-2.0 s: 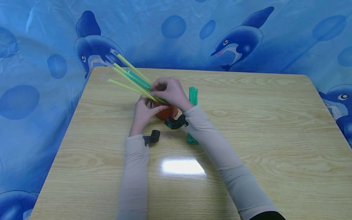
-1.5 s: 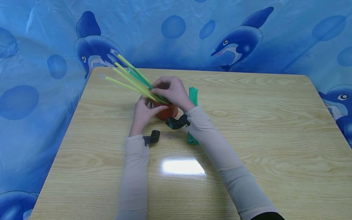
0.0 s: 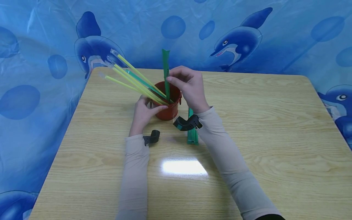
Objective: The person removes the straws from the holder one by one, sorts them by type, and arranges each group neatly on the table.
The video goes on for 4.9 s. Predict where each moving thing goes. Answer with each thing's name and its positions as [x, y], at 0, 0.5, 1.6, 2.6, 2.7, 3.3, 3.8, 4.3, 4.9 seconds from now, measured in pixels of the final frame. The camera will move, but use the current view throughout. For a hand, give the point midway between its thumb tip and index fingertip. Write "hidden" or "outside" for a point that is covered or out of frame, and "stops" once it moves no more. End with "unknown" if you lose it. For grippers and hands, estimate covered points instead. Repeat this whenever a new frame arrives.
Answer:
green wrapped straw: [167, 76] [180, 67] [202, 72] [208, 101] [208, 103] [206, 107] [203, 111] [201, 113] [200, 116]
right hand: [169, 76] [180, 70] [204, 77] [212, 94] [212, 96] [210, 100] [207, 102] [205, 106] [204, 107]

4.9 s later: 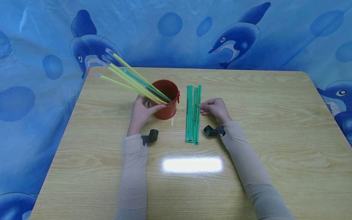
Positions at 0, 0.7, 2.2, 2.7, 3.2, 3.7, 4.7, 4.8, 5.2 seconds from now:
green wrapped straw: [199, 114] [197, 115] [196, 102] stops
right hand: [203, 105] [201, 106] [201, 101] [192, 96] [176, 88] [160, 85] [153, 86] stops

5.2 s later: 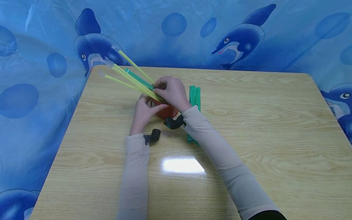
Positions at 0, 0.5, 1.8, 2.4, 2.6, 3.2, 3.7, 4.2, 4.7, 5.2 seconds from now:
green wrapped straw: [149, 86] [149, 88] [160, 75] [174, 64] [179, 63] [197, 64] [214, 66] [215, 74] [216, 85] [212, 97]
right hand: [156, 88] [156, 90] [163, 80] [174, 72] [179, 71] [193, 72] [207, 75] [212, 83] [216, 91] [216, 98]

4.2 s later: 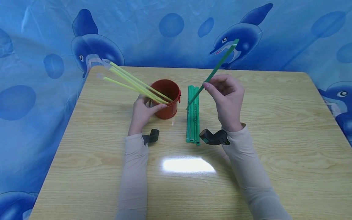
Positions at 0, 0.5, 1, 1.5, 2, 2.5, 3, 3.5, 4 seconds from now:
green wrapped straw: [212, 74] [213, 85] [209, 96] [206, 105] [204, 113] [204, 116] [204, 114] stops
right hand: [209, 82] [214, 91] [213, 97] [210, 102] [207, 108] [207, 110] stops

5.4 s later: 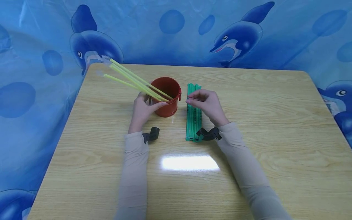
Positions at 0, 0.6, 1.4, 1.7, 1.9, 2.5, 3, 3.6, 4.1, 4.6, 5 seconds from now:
yellow straw in clear wrapper: [139, 83] [139, 83] [139, 83] [138, 87] [138, 88] [141, 87] [147, 82] [159, 76] [175, 73] [197, 66] [217, 63]
right hand: [190, 99] [167, 95] [152, 92] [151, 95] [151, 96] [152, 95] [156, 93] [165, 89] [176, 86] [192, 78] [207, 74]

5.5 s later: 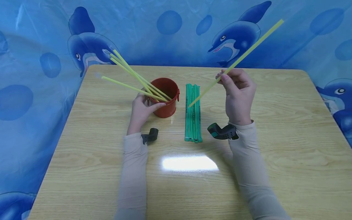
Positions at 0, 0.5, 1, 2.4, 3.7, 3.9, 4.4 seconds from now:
yellow straw in clear wrapper: [235, 64] [243, 73] [226, 89] [213, 112] stops
right hand: [225, 73] [237, 80] [228, 89] [215, 106] stops

